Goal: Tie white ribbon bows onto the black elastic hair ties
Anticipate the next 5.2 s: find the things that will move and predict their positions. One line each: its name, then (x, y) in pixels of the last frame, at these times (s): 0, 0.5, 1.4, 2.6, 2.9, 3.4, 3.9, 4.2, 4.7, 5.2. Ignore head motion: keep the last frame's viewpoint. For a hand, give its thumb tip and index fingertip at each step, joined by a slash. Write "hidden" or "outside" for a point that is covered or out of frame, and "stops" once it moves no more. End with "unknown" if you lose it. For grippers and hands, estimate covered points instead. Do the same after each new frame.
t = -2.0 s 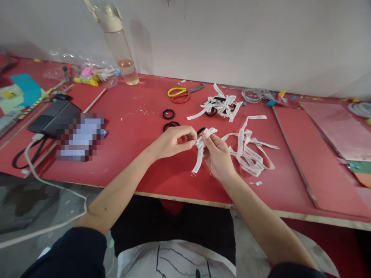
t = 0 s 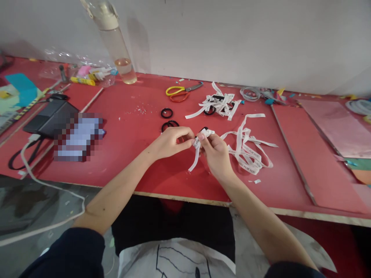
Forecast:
white ribbon bow on a black hair tie: (200, 138) (200, 138) (201, 134) (198, 135) (198, 134) (194, 136) (191, 138) (189, 141) (191, 151) (191, 150)
left hand: (195, 141)/(191, 145) (195, 139)/(192, 142) (198, 137)/(192, 135) (199, 138)/(194, 138) (198, 137)/(193, 136) (196, 140)/(193, 138) (192, 140)/(192, 139) (189, 140)/(190, 142) (195, 153)/(190, 154) (195, 152)/(189, 152)
right hand: (199, 133)/(198, 142) (199, 132)/(197, 140) (202, 132)/(193, 134) (206, 131)/(205, 139) (206, 131)/(205, 139) (199, 137)/(196, 136) (195, 141)/(195, 141) (192, 145)/(194, 144) (191, 148)/(196, 154) (192, 148)/(197, 152)

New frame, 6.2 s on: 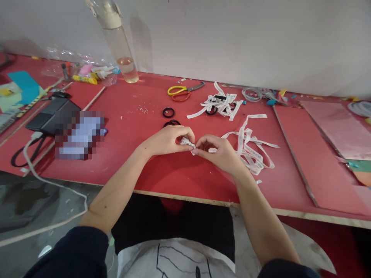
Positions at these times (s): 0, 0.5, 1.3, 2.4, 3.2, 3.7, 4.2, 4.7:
white ribbon bow on a black hair tie: (192, 147) (192, 151) (193, 158) (193, 165) (193, 161) (193, 158) stops
left hand: (192, 149)/(191, 145) (193, 156)/(192, 151) (193, 162)/(193, 154) (192, 173)/(194, 161) (194, 163)/(192, 156) (193, 160)/(192, 154) (192, 157)/(191, 152) (190, 158)/(189, 154)
right hand: (192, 151)/(196, 149) (191, 158)/(198, 157) (198, 163)/(196, 158) (198, 169)/(198, 166) (197, 161)/(195, 161) (195, 157)/(196, 159) (194, 156)/(195, 155) (193, 157)/(193, 159)

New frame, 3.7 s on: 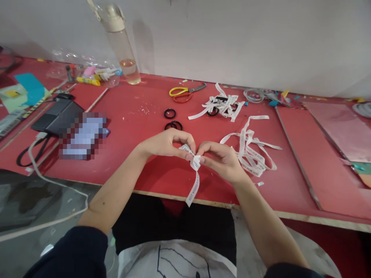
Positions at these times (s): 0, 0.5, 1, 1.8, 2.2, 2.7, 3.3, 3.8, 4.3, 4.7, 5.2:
white ribbon bow on a black hair tie: (194, 159) (194, 158) (192, 158) (190, 159) (190, 157) (189, 158) (189, 160) (188, 157) (188, 159) (188, 161) (192, 150)
left hand: (194, 161)/(193, 155) (194, 158)/(192, 153) (192, 159)/(191, 155) (191, 161)/(189, 156) (191, 158)/(190, 154) (188, 158)/(189, 155) (188, 161)/(188, 157) (188, 158)/(188, 155) (188, 160)/(187, 158) (188, 162)/(187, 160) (191, 149)/(190, 147)
right hand: (197, 158)/(198, 160) (196, 157)/(196, 156) (194, 158)/(195, 160) (191, 159)/(193, 160) (191, 158)/(193, 158) (190, 159)/(192, 161) (191, 161)/(193, 164) (191, 161)/(192, 162) (191, 159)/(193, 164) (192, 161)/(192, 165) (194, 151)/(197, 153)

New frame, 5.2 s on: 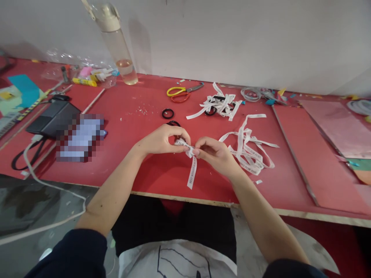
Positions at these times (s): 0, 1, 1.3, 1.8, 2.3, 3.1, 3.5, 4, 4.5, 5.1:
white ribbon bow on a black hair tie: (190, 150) (199, 141) (200, 140) (199, 142) (199, 142) (198, 142) (196, 143) (194, 142) (196, 139) (197, 137)
left hand: (189, 149)/(188, 147) (197, 146)/(196, 139) (197, 141)/(193, 137) (197, 145)/(189, 143) (194, 145)/(188, 142) (192, 145)/(188, 145) (194, 146)/(188, 143) (197, 141)/(192, 137) (199, 142)/(193, 138) (200, 142)/(194, 136)
right hand: (192, 150)/(195, 153) (195, 142)/(197, 137) (199, 140)/(200, 136) (196, 142)/(195, 140) (199, 140)/(196, 140) (200, 141)/(197, 139) (197, 140)/(193, 134) (200, 137)/(197, 135) (201, 140)/(200, 133) (200, 138)/(204, 130)

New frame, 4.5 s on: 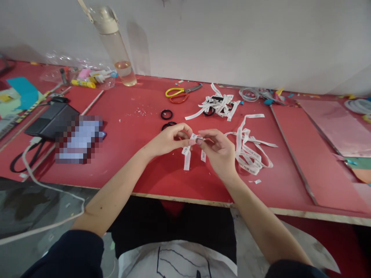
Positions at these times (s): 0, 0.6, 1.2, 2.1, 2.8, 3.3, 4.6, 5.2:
white ribbon bow on a black hair tie: (194, 140) (195, 138) (196, 139) (196, 134) (198, 137) (194, 139) (194, 136) (189, 129)
left hand: (197, 143)/(191, 139) (198, 142)/(192, 136) (198, 144)/(193, 139) (198, 137)/(192, 134) (197, 140)/(198, 141) (191, 140)/(192, 141) (193, 141)/(193, 142) (185, 136)/(184, 136)
right hand: (199, 140)/(198, 134) (198, 139)/(202, 131) (201, 138)/(203, 136) (202, 135)/(200, 138) (198, 141)/(200, 140) (198, 138)/(197, 142) (199, 136)/(192, 139) (192, 130)/(187, 137)

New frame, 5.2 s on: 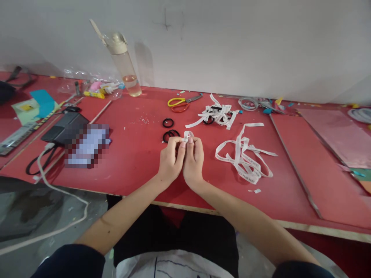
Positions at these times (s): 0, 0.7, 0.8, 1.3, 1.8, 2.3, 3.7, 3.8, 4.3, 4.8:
white ribbon bow on a black hair tie: (188, 137) (188, 141) (188, 141) (192, 142) (194, 144) (190, 148) (193, 144) stops
left hand: (184, 144)/(183, 144) (183, 148)/(183, 148) (183, 147)/(184, 147) (188, 154)/(188, 149) (192, 159)/(188, 162) (186, 158)/(181, 165) (191, 160)/(191, 158) (191, 159)/(191, 157) (191, 159)/(189, 159) (191, 159)/(189, 160)
right hand: (190, 139)/(186, 145) (191, 143)/(187, 148) (192, 142)/(188, 147) (199, 139)/(194, 145) (202, 140)/(197, 146) (198, 142)/(193, 148) (201, 138)/(195, 145) (200, 138)/(194, 145) stops

